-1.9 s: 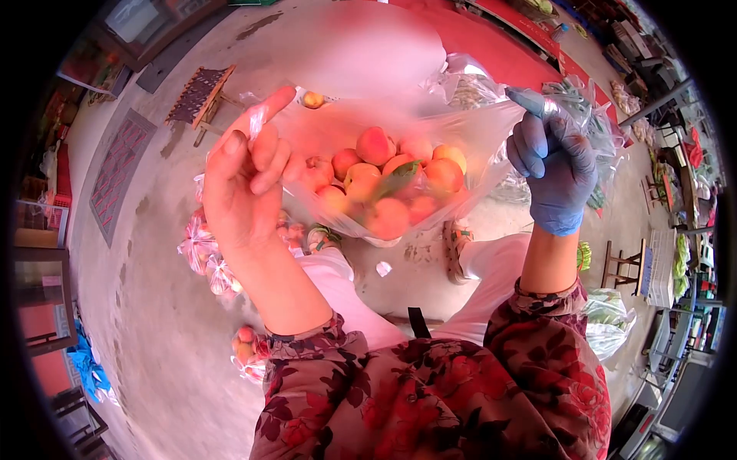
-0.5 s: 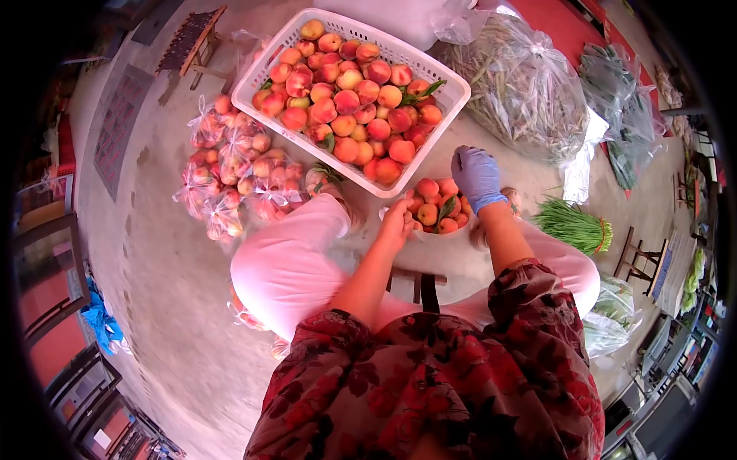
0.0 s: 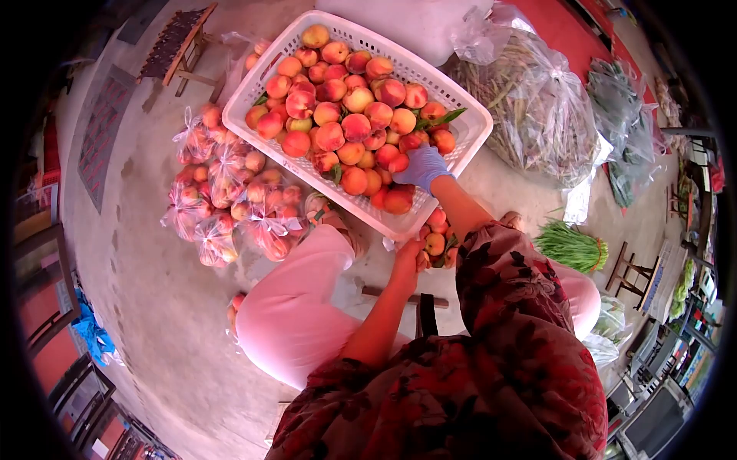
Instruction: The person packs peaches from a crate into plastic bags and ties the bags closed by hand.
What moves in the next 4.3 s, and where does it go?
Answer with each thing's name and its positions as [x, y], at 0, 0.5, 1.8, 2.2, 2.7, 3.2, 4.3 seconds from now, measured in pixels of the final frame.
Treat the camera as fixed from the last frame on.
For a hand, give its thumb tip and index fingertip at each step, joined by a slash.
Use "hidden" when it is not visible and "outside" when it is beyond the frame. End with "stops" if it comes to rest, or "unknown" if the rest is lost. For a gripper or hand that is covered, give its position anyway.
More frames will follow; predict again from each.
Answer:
clear plastic bag of peaches: [436, 239] [438, 236] [459, 245] [481, 251] [478, 227] [465, 223] [474, 224]
left hand: [422, 241]/[424, 245] [424, 239]/[424, 241] [437, 256]/[437, 258] [468, 258]/[473, 245] [494, 251]/[491, 254] [447, 223]/[452, 229] [471, 250]/[472, 244]
right hand: [401, 177]/[409, 158] [394, 155]/[400, 144] [500, 227]/[492, 228] [528, 250]/[518, 244] [480, 266]/[479, 266] [502, 237]/[502, 240] [479, 243]/[477, 252]

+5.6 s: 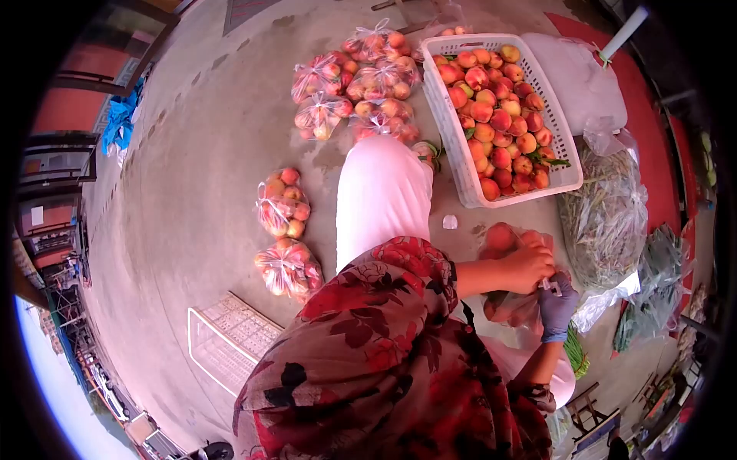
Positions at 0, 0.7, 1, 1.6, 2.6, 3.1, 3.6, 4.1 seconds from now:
clear plastic bag of peaches: [514, 270] [207, 229] [285, 240] [313, 247] [322, 247] hidden hidden hidden
left hand: [537, 287]/[545, 279] [219, 227]/[209, 225] [287, 245]/[282, 243] [305, 262]/[305, 258] [311, 195]/[306, 187] [571, 215]/[575, 208] [595, 192]/[594, 190] [594, 228]/[593, 228]
right hand: [545, 281]/[549, 283] [222, 224]/[218, 220] [284, 240]/[285, 236] [318, 252]/[317, 245] [278, 183]/[272, 180] [612, 228]/[608, 212] [629, 219]/[622, 211] [602, 284]/[597, 279]

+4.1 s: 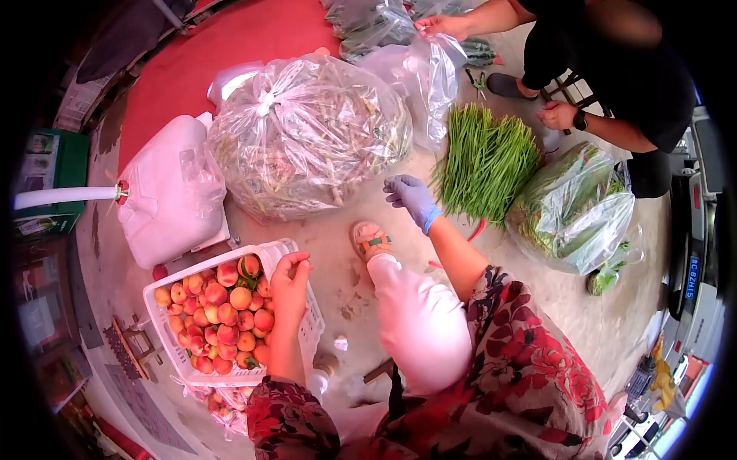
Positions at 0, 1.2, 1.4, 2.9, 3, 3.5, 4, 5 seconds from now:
clear plastic bag: hidden hidden hidden hidden hidden hidden [328, 140] [306, 138]
pack of plastic bags: [424, 86] [424, 86] [424, 86] [281, 132] [282, 130] [290, 117] stops
left hand: [298, 263]/[299, 259] [368, 205]/[371, 204] [360, 199]/[361, 194] [335, 173]/[322, 149] [335, 175]/[328, 150] [311, 154]/[302, 145] [312, 143]/[319, 143] [266, 151]/[268, 152]
right hand: [390, 180]/[384, 184] [433, 151]/[444, 146] [426, 124]/[433, 120] [327, 160]/[335, 152] [332, 161]/[342, 157] [361, 140]/[364, 138] [338, 149]/[341, 147] [323, 139]/[332, 126]

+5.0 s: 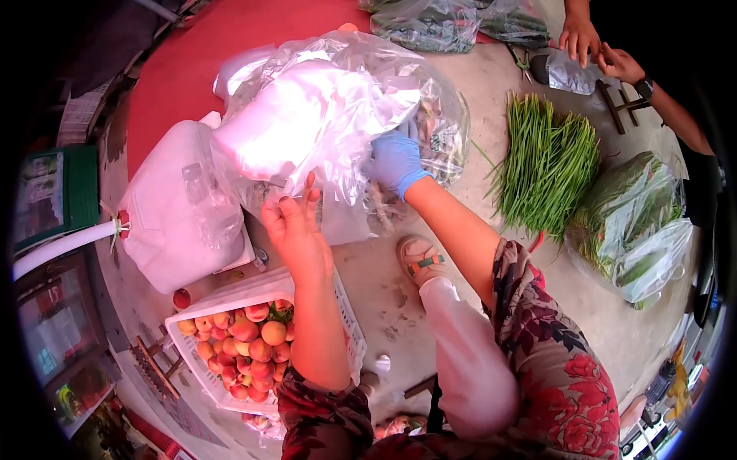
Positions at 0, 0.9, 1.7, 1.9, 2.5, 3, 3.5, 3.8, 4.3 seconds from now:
clear plastic bag: [340, 161] [291, 215] outside outside outside outside outside outside outside
pack of plastic bags: [305, 121] [297, 114] [338, 150] stops
left hand: [282, 198]/[286, 196] [198, 292]/[203, 286] unknown
right hand: [362, 155]/[373, 134] [341, 174]/[333, 118] outside outside outside outside outside outside outside

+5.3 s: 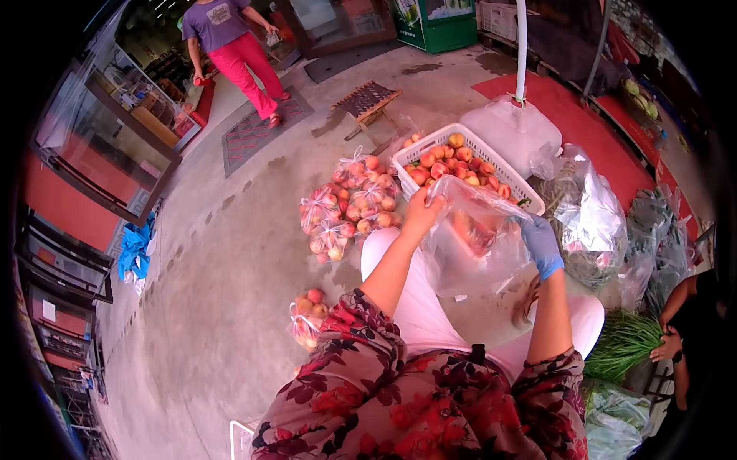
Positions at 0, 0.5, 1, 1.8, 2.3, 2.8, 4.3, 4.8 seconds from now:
clear plastic bag: [472, 236] [481, 216] [466, 198] [457, 156] [460, 160] [460, 158] [457, 155] [451, 158]
pair of orange peaches: hidden hidden hidden [495, 176] [495, 176] [495, 176] [486, 174] [454, 162]
left hand: [443, 199]/[435, 195] [432, 201]/[434, 204] [425, 188]/[416, 179] [415, 162]/[420, 161] [419, 162]/[425, 163] [421, 156]/[430, 156] stops
right hand: [519, 219]/[515, 222] [534, 204]/[538, 206] [509, 188]/[506, 191] [469, 195]/[483, 176] [465, 199]/[472, 184] [490, 176]/[484, 174] [483, 169]/[492, 166] [450, 152]/[453, 151]

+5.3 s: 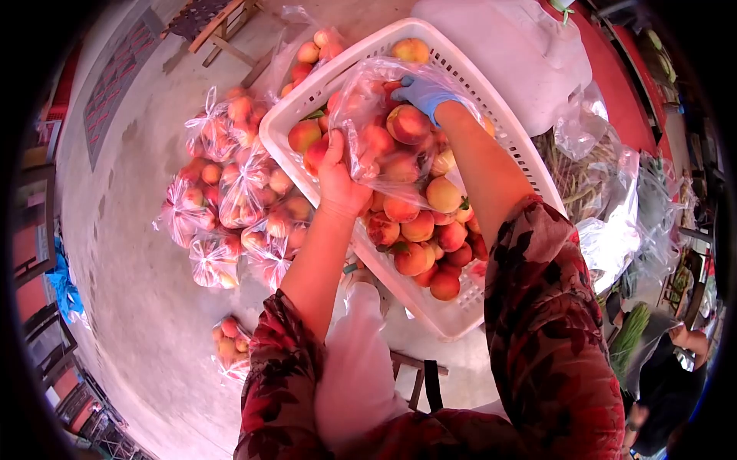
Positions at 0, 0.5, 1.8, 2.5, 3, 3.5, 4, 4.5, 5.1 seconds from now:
clear plastic bag: [391, 129] [407, 140] [424, 135] [414, 129] [399, 123] [412, 134] [433, 128] [409, 124] [370, 123]
orange peach with leaf: hidden hidden hidden hidden [412, 135] [429, 151] [429, 151] hidden hidden
red-orange peach: hidden hidden [416, 223] [416, 223] [416, 223] [416, 223] [416, 220] [411, 133] [344, 142]
left hand: [332, 131]/[357, 123] [328, 133]/[350, 122] [325, 129]/[342, 111] [324, 134]/[342, 117] [351, 155]/[355, 149] [371, 194]/[359, 180] [409, 158]/[383, 143] [333, 127]/[330, 115] [277, 125]/[280, 122]
right hand: [392, 91]/[397, 87] [454, 216]/[446, 173] [487, 185]/[508, 161] [387, 220]/[410, 187] [417, 161]/[416, 110] [468, 216]/[479, 187] [411, 236]/[432, 204] [413, 160]/[419, 108] [417, 151]/[420, 121]

